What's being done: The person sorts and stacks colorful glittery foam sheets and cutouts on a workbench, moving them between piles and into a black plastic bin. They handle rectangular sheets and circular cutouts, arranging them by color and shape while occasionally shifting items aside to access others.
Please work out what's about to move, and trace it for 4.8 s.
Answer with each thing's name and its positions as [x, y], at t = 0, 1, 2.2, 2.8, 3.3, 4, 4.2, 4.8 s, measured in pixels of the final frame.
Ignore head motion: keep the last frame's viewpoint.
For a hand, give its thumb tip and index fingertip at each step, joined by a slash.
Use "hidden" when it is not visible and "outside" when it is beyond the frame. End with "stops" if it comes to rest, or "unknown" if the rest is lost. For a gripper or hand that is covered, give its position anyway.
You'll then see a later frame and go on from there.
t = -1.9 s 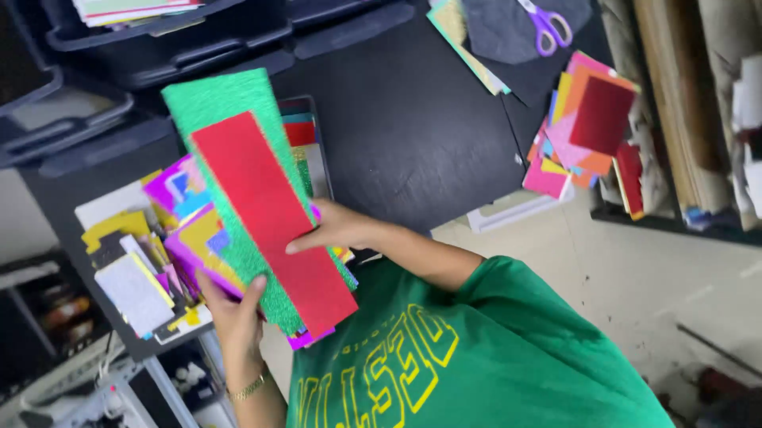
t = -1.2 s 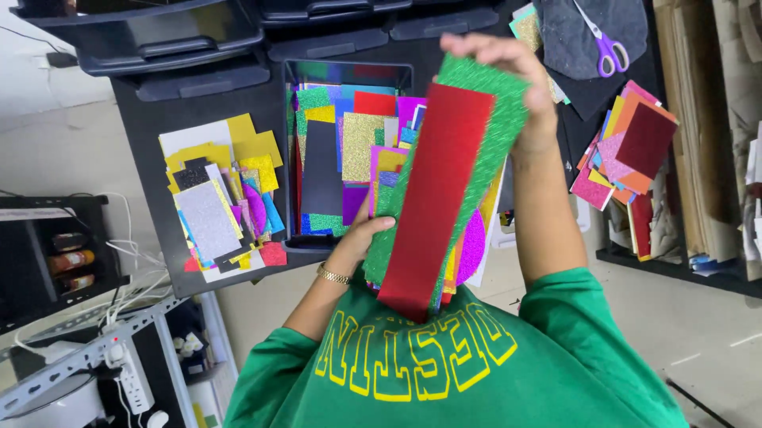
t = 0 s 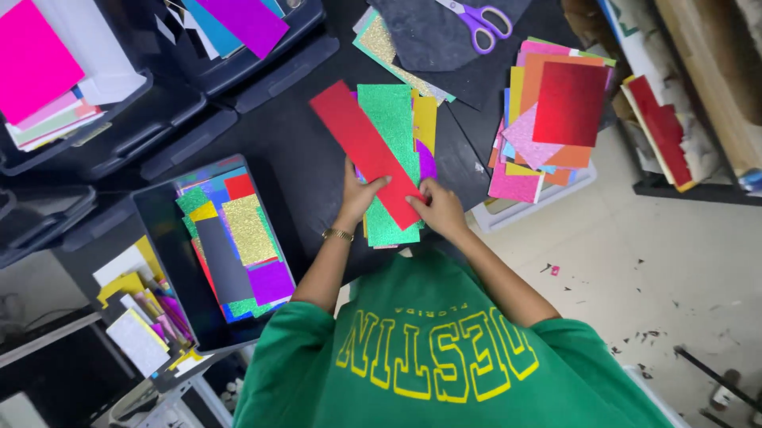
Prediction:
long red and green glitter sheets: [379, 160] [384, 158] [384, 158] [384, 158] [384, 158] [384, 158] [396, 161] [373, 170]
sheet stack topped with dark red and orange rectangles: [554, 117] [545, 116] [381, 137] [245, 220] [241, 222] [230, 232] [218, 243] [218, 243]
large purple glitter circle: [425, 163] [424, 175] [424, 175] [424, 175] [424, 175] [424, 175] [424, 172] [401, 162]
stack of strips topped with silver and gold: [417, 131] [351, 157] [351, 157] [351, 157] [351, 157] [351, 157] [351, 157] [403, 131]
stack of blue, pink and gold strips: [425, 119] [419, 96] hidden hidden hidden hidden hidden [414, 125]
left hand: [397, 178]/[363, 148] [514, 134]/[496, 103] [338, 208]/[301, 163] [191, 276]/[163, 256] [220, 292]/[190, 268] [234, 271]/[205, 246] [311, 245]/[282, 204] [380, 196]/[353, 178]
right hand: [409, 200]/[421, 194] [567, 130]/[575, 138] [396, 184]/[398, 147] [238, 253]/[237, 232] [218, 245]/[236, 207] [325, 201]/[326, 186] [406, 176]/[434, 164] [389, 182]/[413, 153]

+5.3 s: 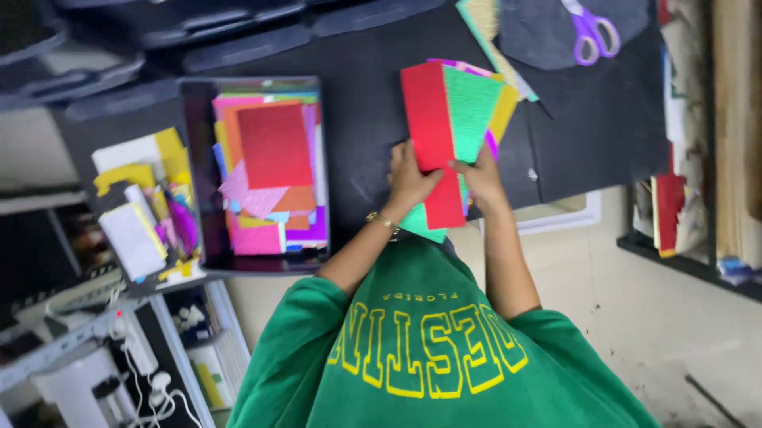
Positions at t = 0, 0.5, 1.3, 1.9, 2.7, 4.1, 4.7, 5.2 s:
long red and green glitter sheets: [443, 143] [378, 127] [287, 162] [293, 179] stops
large purple glitter circle: [489, 145] [329, 199] [329, 199] [329, 199] [441, 169] [246, 167] [182, 219] [180, 237]
stack of strips topped with silver and gold: [467, 71] [392, 151] [392, 151] [392, 151] [444, 145] [437, 156] [432, 166] [432, 161]
stack of blue, pink and gold strips: [502, 109] [466, 103] [466, 103] [466, 103] [466, 103] [466, 103] [464, 128] [470, 128]
left hand: [442, 173]/[416, 140] [367, 191]/[329, 139] [293, 198]/[264, 165] [289, 189]/[256, 146] [436, 174]/[413, 136] [242, 195]/[206, 197] [208, 244]/[153, 264] [207, 261]/[157, 283]
right hand: [444, 165]/[463, 132] [383, 165]/[405, 110] [383, 160]/[395, 135] [405, 158]/[415, 134] [471, 167]/[484, 159] [470, 141]/[471, 129] [407, 135]/[406, 136] [405, 104]/[406, 110]

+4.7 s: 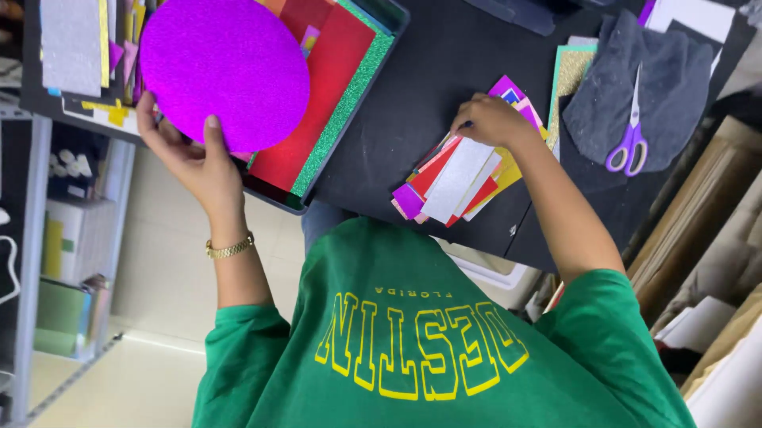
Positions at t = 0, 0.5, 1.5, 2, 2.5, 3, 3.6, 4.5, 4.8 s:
large purple glitter circle: [224, 71] [219, 90] [512, 171] [554, 245] [545, 241] stops
silver glitter circle with pink backing: hidden [471, 131] [493, 169] [548, 240] stops
stack of strips topped with silver and gold: [456, 176] [468, 174] [469, 227] [486, 175] [486, 178] [486, 175] [488, 170] [486, 180] [467, 191]
stack of blue, pink and gold strips: [506, 160] [517, 165] [547, 114] [547, 114] [553, 163] [538, 153] [526, 145] [488, 163] [488, 163]
left hand: [209, 114]/[135, 95] [210, 135]/[134, 124] [477, 177]/[457, 119] [464, 170]/[446, 128] [476, 178]/[461, 136] [472, 176]/[458, 136] [476, 170]/[461, 135] [484, 182]/[471, 152] [465, 206]/[453, 163]
right hand: [455, 133]/[452, 134] [482, 107]/[476, 112] [532, 178]/[581, 154] [567, 250]/[589, 249] [493, 193]/[521, 197] [502, 180]/[535, 178] [489, 185]/[512, 174] [482, 190]/[497, 177] [477, 179]/[479, 170]

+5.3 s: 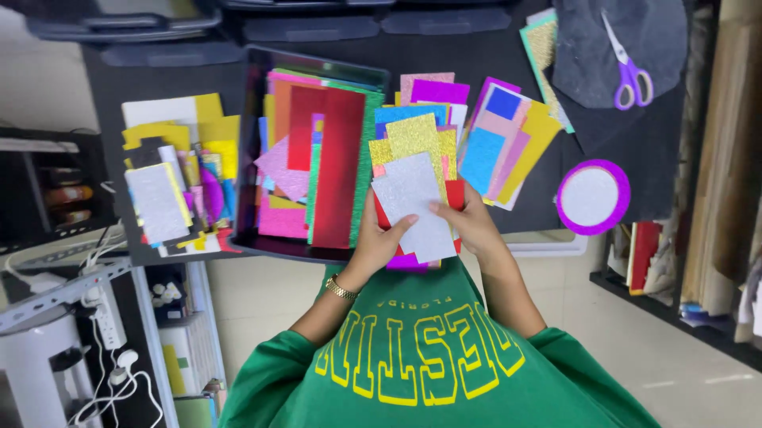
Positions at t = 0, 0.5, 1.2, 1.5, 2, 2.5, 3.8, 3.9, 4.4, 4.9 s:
long red and green glitter sheets: [341, 166] [341, 166] [349, 140] [344, 158] [348, 161] [346, 159] [344, 236] stops
stack of strips topped with silver and gold: [414, 190] [300, 167] [284, 153] [287, 149] [288, 158] [287, 159] [275, 176] stops
stack of blue, pink and gold strips: [500, 143] [500, 143] [500, 143] [500, 143] [500, 143] [500, 143] [488, 170] [493, 166] [305, 155] [330, 160]
left hand: [418, 217]/[387, 180] [221, 188]/[187, 161] [306, 176]/[311, 155] [306, 177]/[312, 155] [307, 182]/[316, 157] [305, 168]/[314, 131] [471, 183]/[451, 151] [481, 186]/[460, 156] [297, 186]/[276, 148] [325, 192]/[291, 157]
right hand: [428, 208]/[438, 179] [296, 181]/[307, 161] [324, 187]/[341, 155] [304, 188]/[310, 167] [302, 205]/[307, 172] [313, 218]/[311, 178] [490, 184]/[499, 170] [492, 187]/[502, 171] [452, 162]/[460, 130] [498, 166]/[504, 147]

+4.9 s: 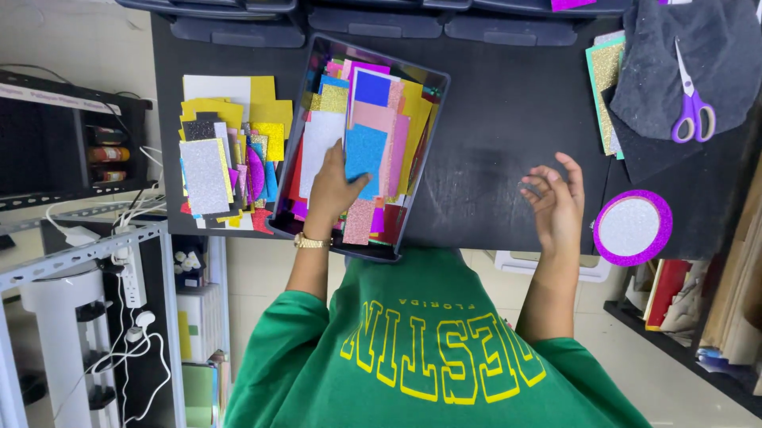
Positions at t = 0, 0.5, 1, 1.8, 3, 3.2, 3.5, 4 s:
large purple glitter circle: [632, 227] [632, 227] [630, 222] [644, 226] [341, 119] stops
silver glitter circle with pink backing: [627, 226] [627, 226] [626, 221] [638, 225] [342, 126] stops
stack of blue, pink and gold strips: [377, 149] [388, 154] [382, 172] stops
bunch of small silver, black and gold scraps: [206, 165] [206, 165] [206, 165] [206, 165] [206, 168] [205, 168] [199, 173] [192, 182]
left hand: [372, 179]/[344, 140] [397, 163]/[360, 124] [347, 217]/[348, 142] [386, 200]/[374, 142] [210, 177]/[175, 162] [209, 180]/[174, 164] [208, 184]/[181, 169] [204, 190]/[177, 169]
right hand: [552, 175]/[560, 157] [543, 173]/[549, 157] [644, 244]/[664, 270] [636, 250]/[664, 257] [218, 185]/[228, 162] [208, 176]/[240, 154] [196, 186]/[221, 164] [161, 190]/[189, 177]

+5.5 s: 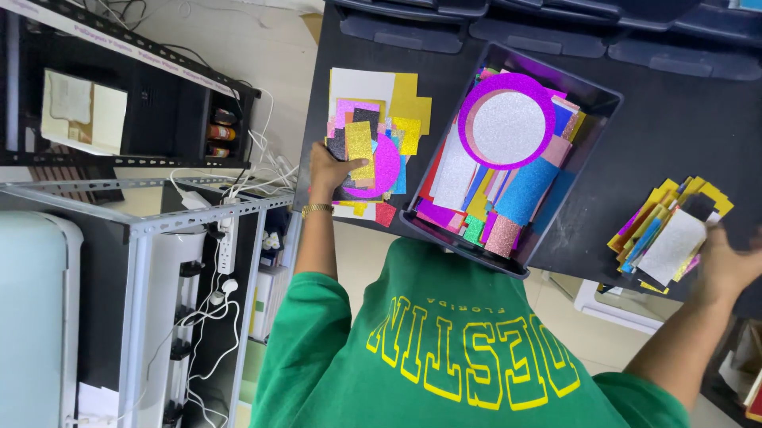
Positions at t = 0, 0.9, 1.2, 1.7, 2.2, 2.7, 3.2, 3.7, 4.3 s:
large purple glitter circle: [506, 121] [510, 120] [550, 117] [670, 132] [631, 134] stops
silver glitter circle with pink backing: [507, 127] [512, 129] [553, 127] [668, 140] [631, 138] stops
purple glitter circle: [375, 166] [375, 166] [375, 166] [375, 166] [375, 166] [387, 157] [670, 113] [643, 108] [643, 108]
left hand: [367, 161]/[330, 149] [357, 160]/[320, 131] [383, 153]/[353, 121] [380, 139]/[362, 118] [375, 143]/[362, 118] [372, 148]/[361, 123] [374, 149]/[365, 123] [344, 163]/[312, 143] [352, 165]/[315, 135]
right hand: [715, 214]/[760, 223] [517, 133]/[568, 91] [576, 131]/[591, 105] [687, 153]/[718, 149] [417, 133]/[418, 93] [400, 138]/[402, 135] [705, 143]/[720, 136] [679, 140]/[708, 125] [372, 103]/[399, 113]

